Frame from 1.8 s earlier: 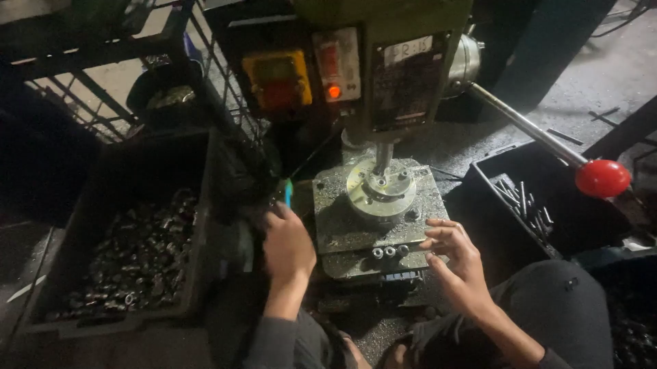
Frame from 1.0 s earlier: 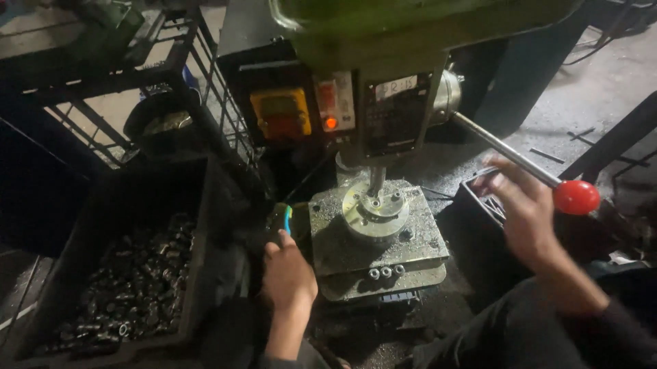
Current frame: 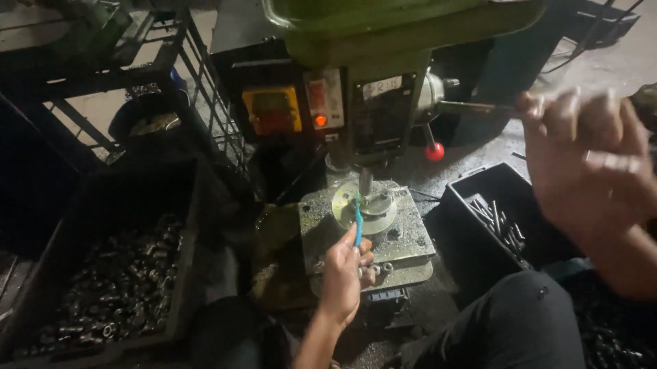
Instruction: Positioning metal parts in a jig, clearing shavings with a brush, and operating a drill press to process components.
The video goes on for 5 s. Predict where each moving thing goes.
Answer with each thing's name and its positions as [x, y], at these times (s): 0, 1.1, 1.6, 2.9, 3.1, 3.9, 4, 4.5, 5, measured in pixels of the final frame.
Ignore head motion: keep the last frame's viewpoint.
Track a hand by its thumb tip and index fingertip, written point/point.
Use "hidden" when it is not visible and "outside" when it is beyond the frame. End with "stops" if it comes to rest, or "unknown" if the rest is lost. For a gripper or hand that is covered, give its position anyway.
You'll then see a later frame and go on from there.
blue toothbrush: [358, 222] [276, 224] stops
drill press feed handle with red knob: [483, 109] [470, 157] [489, 149] stops
left hand: [359, 249]/[351, 220] [285, 262]/[270, 229] [290, 244]/[261, 229] [303, 244]/[298, 224] [301, 244]/[298, 223] [297, 252]/[298, 224] [295, 251]/[299, 224] [295, 251]/[301, 223] [295, 245]/[302, 224]
right hand: [610, 128]/[603, 147] [511, 241]/[514, 210] [404, 263]/[390, 262] [400, 277]/[386, 278] [398, 276]/[387, 279] [399, 278]/[385, 276] [399, 277]/[385, 275] [399, 271]/[383, 248] [416, 245]/[427, 217]

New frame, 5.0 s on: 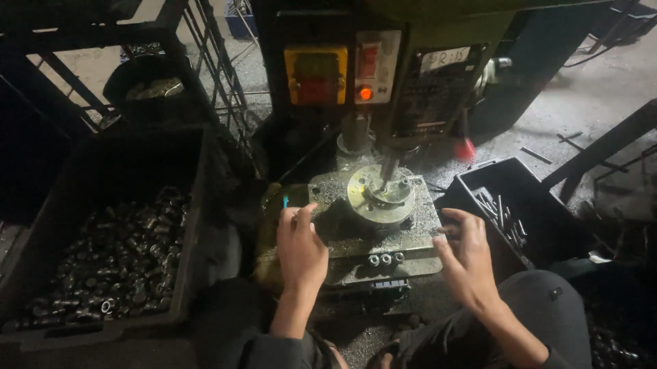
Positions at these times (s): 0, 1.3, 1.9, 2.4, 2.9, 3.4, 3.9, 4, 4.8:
small metal part: [383, 190] [378, 189] [369, 191] [448, 277] hidden hidden hidden hidden hidden
left hand: [306, 230]/[315, 209] [371, 198]/[374, 189] [380, 194]/[377, 191] [444, 261]/[436, 235] [113, 282]/[121, 277] [96, 272]/[108, 268] [93, 273]/[83, 276] [110, 279]/[81, 275] [326, 213]/[314, 197]
right hand: [435, 238]/[447, 210] [419, 254]/[422, 230] [415, 245]/[420, 228] [450, 289]/[445, 278] [562, 288]/[572, 262] [390, 221]/[379, 189] [376, 216]/[379, 202] [378, 212]/[384, 202] [382, 209]/[393, 194]

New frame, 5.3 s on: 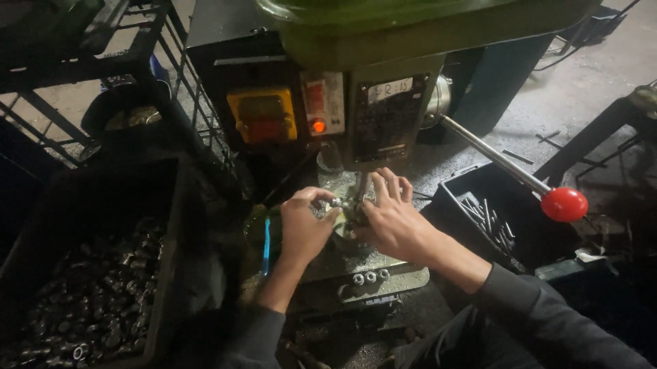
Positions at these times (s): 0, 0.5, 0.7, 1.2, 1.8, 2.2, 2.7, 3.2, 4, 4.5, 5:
blue toothbrush: [267, 244] [267, 244] [267, 244] [267, 244] [267, 244] [267, 244] [267, 228] [256, 224] [264, 230] [277, 229] [355, 227]
swiveling metal jig clamp plate: [366, 214] [369, 214] [382, 214] [382, 214] [386, 212] [372, 206] stops
small metal part: [332, 204] [343, 203] [350, 204] [355, 206] [359, 204] [359, 205] [359, 205] [359, 205] [359, 205] [359, 205] hidden
left hand: [338, 212]/[334, 198] [347, 211]/[344, 197] [354, 211]/[353, 194] [358, 209]/[354, 185] [353, 205]/[362, 181] [270, 247]/[258, 230] [274, 258]/[256, 234] [264, 264]/[250, 230] [262, 255]/[256, 236] [278, 274]/[270, 236] [352, 254]/[348, 226]
right hand: [352, 236]/[367, 213] [357, 232]/[372, 219] [402, 220]/[403, 211] [409, 226]/[405, 211] [405, 219]/[405, 206] [381, 215]/[393, 205] [442, 261]/[423, 236] [432, 270]/[426, 249] [440, 249]/[437, 237] [533, 99]/[529, 79] unknown

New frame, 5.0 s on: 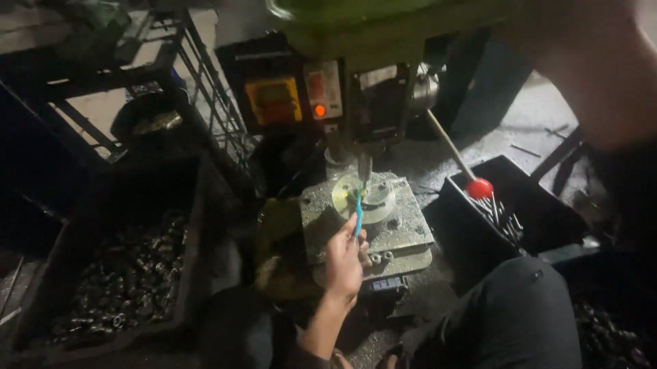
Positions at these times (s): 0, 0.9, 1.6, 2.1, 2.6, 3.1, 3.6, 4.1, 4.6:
blue toothbrush: [358, 213] [283, 211] [278, 220] stops
left hand: [356, 238]/[352, 213] [282, 254]/[270, 220] [288, 247]/[263, 226] [290, 229]/[265, 217] [298, 232]/[284, 219] [302, 233]/[291, 221] [304, 234]/[293, 223] [302, 235]/[292, 223] [256, 236]/[234, 220]

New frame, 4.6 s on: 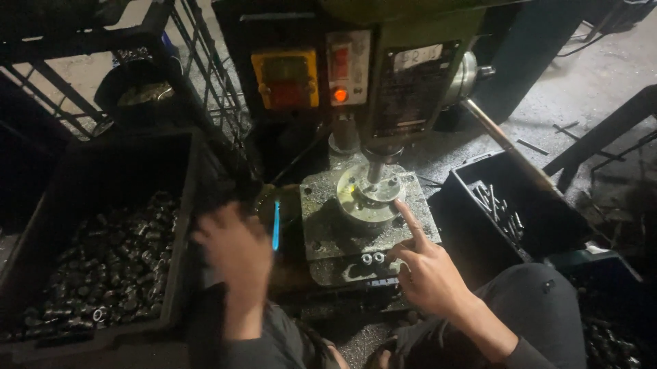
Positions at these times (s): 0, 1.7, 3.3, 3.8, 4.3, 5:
small metal part: hidden [375, 185] [364, 200] hidden hidden hidden
small metal part: hidden hidden hidden hidden [299, 264] [352, 189]
left hand: [252, 226]/[227, 207] [210, 232]/[228, 212] [376, 209]/[372, 198] [596, 330]/[594, 281] [302, 272]/[313, 245] [360, 191]/[354, 166]
right hand: [407, 269]/[390, 266] [412, 184]/[420, 165] [425, 263]/[418, 251] [415, 321]/[411, 311] [374, 220]/[370, 190] [413, 203]/[424, 191]

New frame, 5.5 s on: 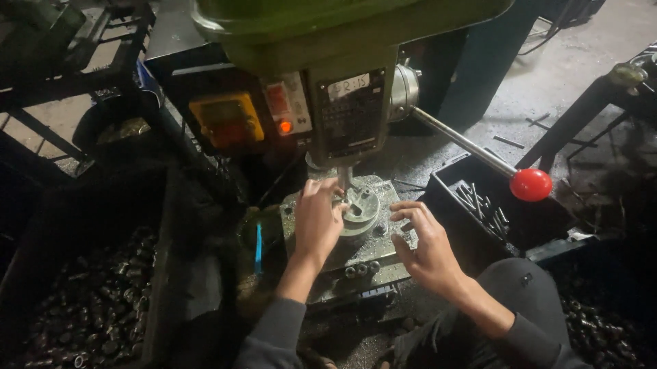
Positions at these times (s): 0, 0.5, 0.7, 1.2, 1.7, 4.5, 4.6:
blue toothbrush: [259, 248] [259, 248] [259, 248] [258, 238] [257, 235] [330, 229] [307, 223]
drill press feed handle with red knob: [465, 141] [465, 141] [465, 141] [465, 141] [465, 141] [476, 127] [463, 137]
left hand: [346, 208]/[341, 187] [341, 197]/[341, 190] [326, 195]/[334, 181] [261, 252]/[242, 248] [260, 263]/[253, 245] [327, 261]/[321, 231] [315, 264]/[300, 229]
right hand: [393, 236]/[393, 219] [386, 243]/[377, 226] [387, 244]/[374, 224] [396, 233]/[393, 231] [402, 259]/[405, 257] [507, 160]/[507, 128] [512, 226]/[522, 179]

